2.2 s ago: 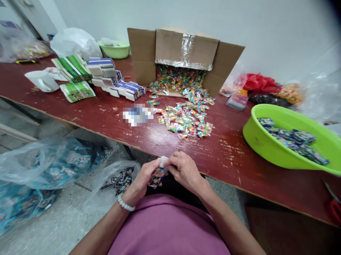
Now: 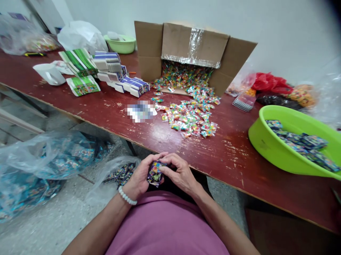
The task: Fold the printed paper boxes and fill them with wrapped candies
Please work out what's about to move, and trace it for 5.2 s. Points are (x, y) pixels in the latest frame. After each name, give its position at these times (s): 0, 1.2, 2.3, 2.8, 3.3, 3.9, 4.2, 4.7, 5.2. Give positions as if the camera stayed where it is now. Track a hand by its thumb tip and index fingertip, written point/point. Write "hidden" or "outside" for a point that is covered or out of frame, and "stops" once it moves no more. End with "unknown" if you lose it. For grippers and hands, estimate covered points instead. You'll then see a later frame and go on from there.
dark printed paper box: hidden (143, 112) (152, 126) (162, 162) (166, 152) (163, 165) stops
left hand: (161, 157)/(168, 153) (143, 118)/(139, 114) (154, 128)/(148, 123) (170, 169)/(173, 165) (172, 160)/(170, 154) (167, 155)/(167, 154) (165, 152)/(166, 152) (163, 148)/(172, 164) (168, 153)/(168, 152)
right hand: (160, 168)/(159, 165) (171, 152)/(168, 153) (172, 147)/(172, 142) (169, 146)/(166, 140) (171, 149)/(171, 150) (171, 152)/(172, 148) (171, 151)/(170, 152) (169, 152)/(171, 154) (175, 147)/(172, 149)

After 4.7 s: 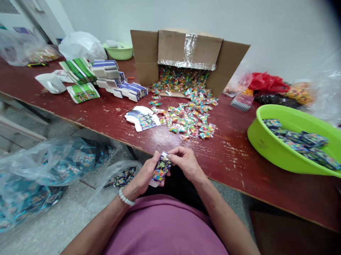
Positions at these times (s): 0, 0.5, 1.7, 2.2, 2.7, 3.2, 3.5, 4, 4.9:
dark printed paper box: (161, 169) (163, 169) (164, 172) (164, 172) (162, 175) (161, 177) (159, 175) (160, 176) hidden
left hand: (160, 152)/(170, 168) (166, 157)/(167, 155) (166, 175)/(164, 167) (169, 179)/(174, 166) (163, 156)/(174, 167) (163, 156)/(172, 164) (162, 154)/(171, 161) (159, 152)/(174, 163) (142, 131)/(138, 123)
right hand: (167, 155)/(169, 157) (173, 150)/(170, 152) (175, 158)/(177, 151) (174, 159)/(173, 154) (176, 159)/(173, 156) (168, 162)/(167, 164) (167, 166)/(166, 171) (165, 162)/(165, 165) (171, 153)/(168, 152)

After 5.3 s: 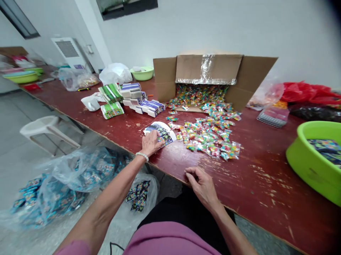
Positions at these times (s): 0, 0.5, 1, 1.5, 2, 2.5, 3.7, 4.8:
dark printed paper box: (163, 136) (175, 196) (172, 191) (180, 189) (177, 201) (176, 195) hidden (172, 198)
left hand: (164, 142)/(159, 137) (178, 205)/(190, 203) (185, 198)/(185, 194) (181, 188)/(174, 170) (179, 186)/(174, 174) (175, 175)/(185, 193) unknown
right hand: (189, 173)/(186, 173) (180, 178)/(178, 173) (180, 185)/(176, 180) (186, 178)/(186, 173) (184, 183)/(183, 184) (182, 178)/(183, 180) (194, 153)/(191, 149) (188, 194)/(176, 190)

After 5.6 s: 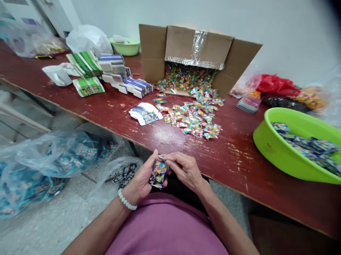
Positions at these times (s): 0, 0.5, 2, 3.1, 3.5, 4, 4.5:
dark printed paper box: hidden hidden (147, 115) (158, 161) (168, 157) (165, 165) (161, 168)
left hand: (159, 151)/(167, 161) (158, 150)/(169, 157) (150, 122)/(145, 115) (172, 170)/(167, 169) (171, 161)/(167, 153) (166, 159)/(164, 153) (162, 152)/(168, 158)
right hand: (167, 164)/(161, 162) (162, 162)/(163, 162) (169, 151)/(167, 151) (166, 156)/(166, 147) (175, 149)/(170, 151) (172, 151)/(171, 153) (169, 154)/(167, 155)

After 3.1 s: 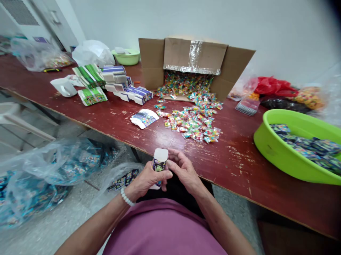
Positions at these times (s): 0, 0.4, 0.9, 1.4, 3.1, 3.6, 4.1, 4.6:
dark printed paper box: (159, 166) (169, 162) (166, 170) (162, 173) hidden (165, 176) (163, 177) (162, 177)
colorful wrapped candy: hidden hidden hidden hidden (187, 145) (170, 166) (171, 170) hidden
left hand: (173, 175)/(168, 174) (172, 165)/(168, 158) (167, 164)/(165, 158) (163, 157)/(169, 163) unknown
right hand: (167, 161)/(166, 152) (175, 153)/(171, 156) (173, 156)/(172, 158) (170, 158)/(168, 160) (189, 141)/(189, 146) (170, 166)/(172, 160) (172, 165)/(170, 158) (170, 166)/(167, 160)

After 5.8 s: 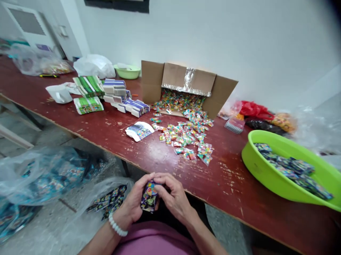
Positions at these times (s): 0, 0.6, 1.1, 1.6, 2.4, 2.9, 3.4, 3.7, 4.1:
dark printed paper box: hidden (139, 130) (143, 129) (147, 140) (149, 191) (156, 190) (156, 199) (155, 198) (156, 193)
left hand: (156, 174)/(158, 181) (124, 159)/(121, 153) (142, 135)/(138, 131) (146, 147)/(144, 145) (165, 193)/(163, 194) (160, 189)/(153, 173) (161, 187)/(155, 174) (155, 177)/(164, 187) (156, 174)/(166, 189)
right hand: (156, 186)/(152, 184) (172, 168)/(170, 168) (172, 168)/(170, 169) (172, 168)/(173, 161) (157, 184)/(155, 182) (164, 179)/(165, 173) (162, 182)/(163, 177) (162, 181)/(161, 183) (162, 177)/(163, 179)

